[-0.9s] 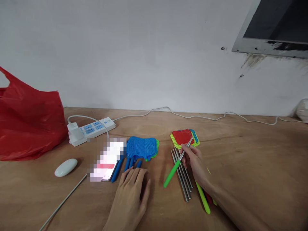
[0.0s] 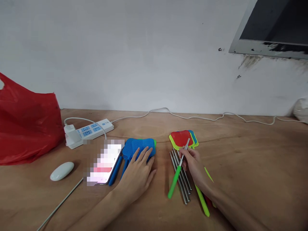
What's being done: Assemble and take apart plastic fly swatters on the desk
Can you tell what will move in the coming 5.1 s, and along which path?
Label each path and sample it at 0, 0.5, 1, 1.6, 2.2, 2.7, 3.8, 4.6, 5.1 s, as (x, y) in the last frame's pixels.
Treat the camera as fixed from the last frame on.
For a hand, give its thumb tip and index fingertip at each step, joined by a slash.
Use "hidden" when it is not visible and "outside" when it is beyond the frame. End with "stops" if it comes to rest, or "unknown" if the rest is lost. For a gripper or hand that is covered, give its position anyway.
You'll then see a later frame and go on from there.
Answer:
green plastic handle: (174, 182) (175, 183) (174, 184) (174, 184) (173, 184) (175, 181) (177, 187) (176, 191) (172, 187)
telescopic metal rod: (184, 153) (183, 153) (183, 153) (184, 153) (182, 153) (184, 151) (181, 154) stops
green swatter head: (154, 144) (154, 144) (152, 146) (160, 153) (157, 153) (156, 151) (163, 158) (169, 156) (160, 147)
left hand: (155, 169)/(156, 158) (154, 169)/(153, 155) (154, 169)/(151, 154) (155, 171)/(157, 164) (158, 176)/(162, 164) (158, 176)/(161, 162) (155, 170)/(159, 164) (162, 166)/(165, 162) (152, 156)/(154, 152)
right hand: (178, 147)/(181, 158) (177, 148)/(181, 159) (176, 148)/(181, 159) (177, 148)/(181, 159) (176, 148)/(179, 159) (177, 147)/(180, 158) (175, 147)/(178, 160) (172, 149)/(175, 161) (173, 147)/(173, 153)

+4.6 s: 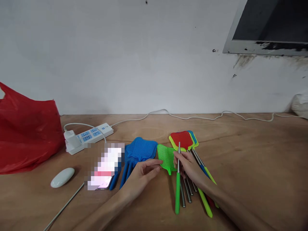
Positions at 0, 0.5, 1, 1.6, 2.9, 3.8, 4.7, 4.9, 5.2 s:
green plastic handle: (178, 193) (173, 189) (166, 171) (151, 179) (149, 172) (150, 171) (151, 172) stops
telescopic metal rod: (179, 157) (181, 156) (183, 155) (165, 167) (162, 160) (161, 159) (163, 161) stops
green swatter head: (167, 157) (161, 148) (169, 146) (172, 143) (181, 139) (179, 140) (186, 140) (186, 141) (186, 137)
left hand: (163, 168)/(165, 163) (152, 158)/(154, 154) (167, 174)/(160, 188) (163, 173)/(155, 185) (156, 170)/(154, 181) (157, 168)/(155, 177) (156, 172)/(153, 184) (156, 172)/(153, 184) (159, 171)/(155, 182)
right hand: (172, 150)/(176, 163) (173, 148)/(173, 154) (172, 151)/(176, 155) (175, 149)/(176, 151) (182, 144)/(183, 148) (180, 147)/(180, 153) (179, 148)/(181, 155) (179, 150)/(180, 156) (179, 148)/(179, 157)

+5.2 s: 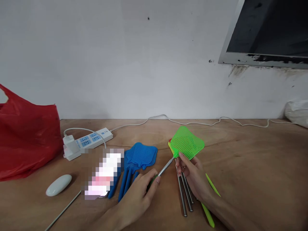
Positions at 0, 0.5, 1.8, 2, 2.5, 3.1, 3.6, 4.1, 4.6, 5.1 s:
green plastic handle: (152, 181) (150, 190) (148, 189) (150, 188) (148, 184) (152, 182) (153, 182) (187, 200) (201, 192) (207, 201)
telescopic metal rod: (166, 167) (166, 175) (169, 168) (169, 168) (164, 170) (169, 166) (170, 166) (191, 162) (194, 164) (195, 166)
green swatter head: (186, 143) (183, 151) (192, 143) (197, 142) (183, 147) (185, 146) (185, 144) (178, 132) (179, 140) (178, 145)
left hand: (160, 178)/(156, 190) (166, 184)/(157, 200) (162, 182)/(154, 198) (160, 184)/(154, 197) (159, 182)/(157, 195) (160, 182)/(157, 196) (161, 183)/(157, 196) (157, 182)/(156, 193) (154, 184)/(156, 193) (154, 186)/(155, 197)
right hand: (180, 154)/(180, 163) (169, 167)/(170, 170) (185, 150)/(184, 156) (188, 148)/(187, 156) (174, 157)/(171, 162) (183, 151)/(179, 160) (179, 155)/(174, 160) (185, 145)/(184, 154) (185, 151)/(191, 158) (190, 151)/(193, 155)

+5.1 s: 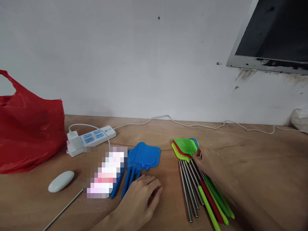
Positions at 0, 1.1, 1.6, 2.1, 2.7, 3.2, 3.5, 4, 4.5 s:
telescopic metal rod: hidden (192, 186) (191, 183) (191, 166) (187, 166) (186, 165) (179, 165) (179, 170) (178, 164)
blue plastic handle: (138, 175) hidden hidden hidden hidden hidden (158, 178) (157, 182) (153, 181)
left hand: (158, 188)/(159, 199) (158, 186)/(159, 196) (158, 186)/(160, 195) (152, 179)/(154, 186) (142, 172)/(141, 173) (156, 178)/(155, 174) (163, 182)/(161, 184) (165, 184)/(162, 182) (164, 181)/(162, 187)
right hand: (194, 153)/(198, 158) (189, 171)/(191, 172) (188, 174)/(190, 177) (191, 154)/(191, 158) (187, 154)/(188, 160) (190, 151)/(186, 159) (187, 155)/(182, 160) (183, 166)/(177, 168) (188, 155)/(187, 158)

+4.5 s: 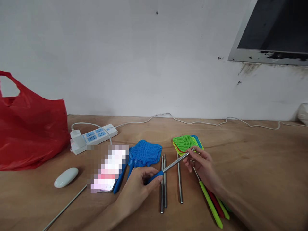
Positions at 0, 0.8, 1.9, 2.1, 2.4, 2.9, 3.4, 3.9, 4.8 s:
telescopic metal rod: (179, 160) (178, 165) (175, 167) (190, 158) (194, 163) (192, 166) (185, 163) (188, 183) (189, 185)
blue plastic handle: (154, 177) (154, 184) (155, 185) (173, 187) (191, 199) (192, 204) (176, 199) (221, 210) (225, 213)
blue swatter head: (149, 152) (149, 152) (149, 152) (149, 152) (149, 153) (150, 162) (151, 160) (154, 159) (156, 161)
left hand: (165, 177)/(164, 183) (169, 179)/(159, 194) (167, 177)/(166, 193) (154, 167)/(157, 166) (151, 166)/(149, 155) (154, 173)/(147, 151) (146, 152)/(144, 150) (150, 154)/(147, 150) (152, 157)/(151, 151)
right hand: (189, 151)/(187, 154) (189, 153)/(189, 155) (181, 159)/(179, 162) (194, 146)/(194, 153) (192, 145)/(192, 153) (189, 147)/(188, 154) (186, 152)/(179, 154) (174, 170)/(166, 181) (174, 171)/(168, 184)

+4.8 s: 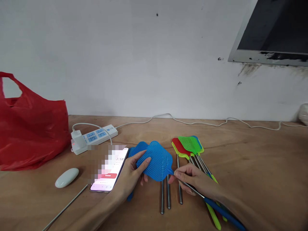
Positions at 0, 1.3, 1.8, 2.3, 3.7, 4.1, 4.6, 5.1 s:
telescopic metal rod: (189, 186) (178, 159) (172, 169) (176, 167) (172, 163) (187, 161) (189, 165) (190, 168)
blue plastic handle: (224, 214) (159, 172) (153, 182) (151, 184) (155, 178) (195, 196) (198, 198) (201, 200)
blue swatter head: (155, 161) (206, 142) (199, 148) (207, 144) (197, 141) (182, 127) (183, 141) (183, 145)
left hand: (152, 158)/(151, 151) (162, 172)/(158, 179) (167, 176)/(163, 187) (166, 177)/(158, 191) (164, 176)/(162, 188) (161, 180)/(161, 189) (160, 183)/(162, 190) (161, 183)/(162, 191)
right hand: (173, 171)/(168, 185) (192, 149)/(188, 152) (181, 159)/(181, 163) (188, 153)/(190, 157) (179, 159)/(177, 162) (184, 147)/(185, 153) (185, 159)/(184, 157) (188, 160)/(187, 163)

